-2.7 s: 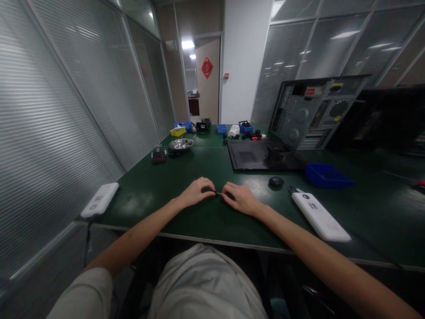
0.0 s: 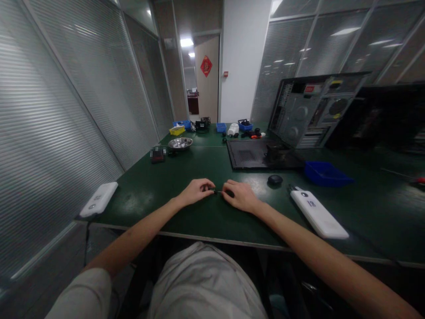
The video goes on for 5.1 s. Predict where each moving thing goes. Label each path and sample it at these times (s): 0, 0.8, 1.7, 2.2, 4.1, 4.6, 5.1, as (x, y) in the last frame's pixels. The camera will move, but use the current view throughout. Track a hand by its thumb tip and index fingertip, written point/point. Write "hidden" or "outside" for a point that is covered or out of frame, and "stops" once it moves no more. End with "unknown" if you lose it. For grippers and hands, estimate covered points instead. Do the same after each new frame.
small black-handled screwdriver: (226, 192) (225, 193) (225, 192) (226, 192) hidden (226, 239) (229, 186)
left hand: (214, 193)/(215, 189) (216, 194)/(217, 193) (213, 186)/(217, 187) (211, 191)/(215, 188) (136, 172)/(136, 170) stops

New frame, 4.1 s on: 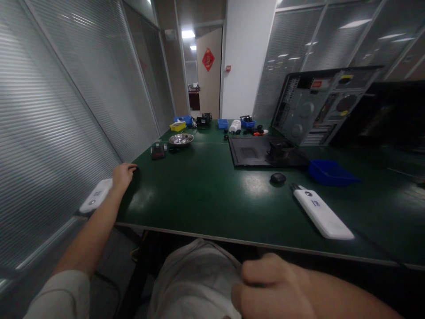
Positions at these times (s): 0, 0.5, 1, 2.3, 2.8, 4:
small black-handled screwdriver: hidden (231, 241) (232, 184) stops
left hand: (136, 168)/(136, 165) (136, 169)/(137, 167) (136, 170)/(135, 168) (216, 188)/(218, 186) (218, 191)/(220, 189) (214, 189)/(218, 186)

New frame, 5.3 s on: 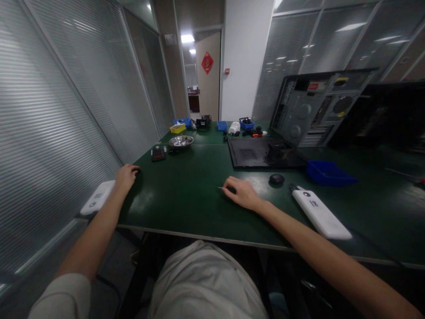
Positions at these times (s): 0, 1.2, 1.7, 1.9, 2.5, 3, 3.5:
small black electronic part: hidden hidden hidden hidden (200, 184) (216, 189) (217, 190)
left hand: (137, 171)/(139, 169) (136, 174)/(142, 170) (137, 173)/(141, 171) (137, 172)/(140, 171) (196, 183)/(198, 184) (214, 191)/(216, 188) (215, 192)/(218, 190)

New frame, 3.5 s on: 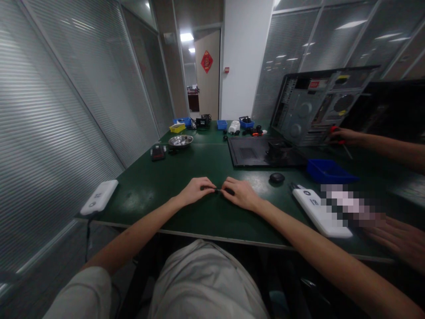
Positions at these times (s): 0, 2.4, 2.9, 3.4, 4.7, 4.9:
small black electronic part: hidden hidden hidden hidden (192, 184) (219, 192)
left hand: (215, 191)/(218, 190) (145, 171)/(148, 169) (142, 171)/(145, 169) (141, 172)/(145, 169) (189, 185)/(189, 184) (219, 195)/(218, 193)

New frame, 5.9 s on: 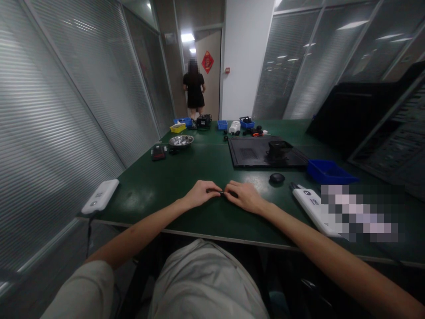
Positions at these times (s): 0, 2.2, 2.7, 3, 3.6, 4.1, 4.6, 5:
small black-handled screwdriver: (231, 193) (230, 193) (232, 189) (237, 183) (238, 184) (237, 184) (232, 184) (232, 185)
right hand: (227, 195)/(226, 195) (225, 194)/(225, 195) (228, 190)/(229, 192) (232, 182)/(234, 185) (234, 183)/(235, 186) (232, 184)/(234, 187) (227, 184)/(229, 186) (227, 185)/(229, 187)

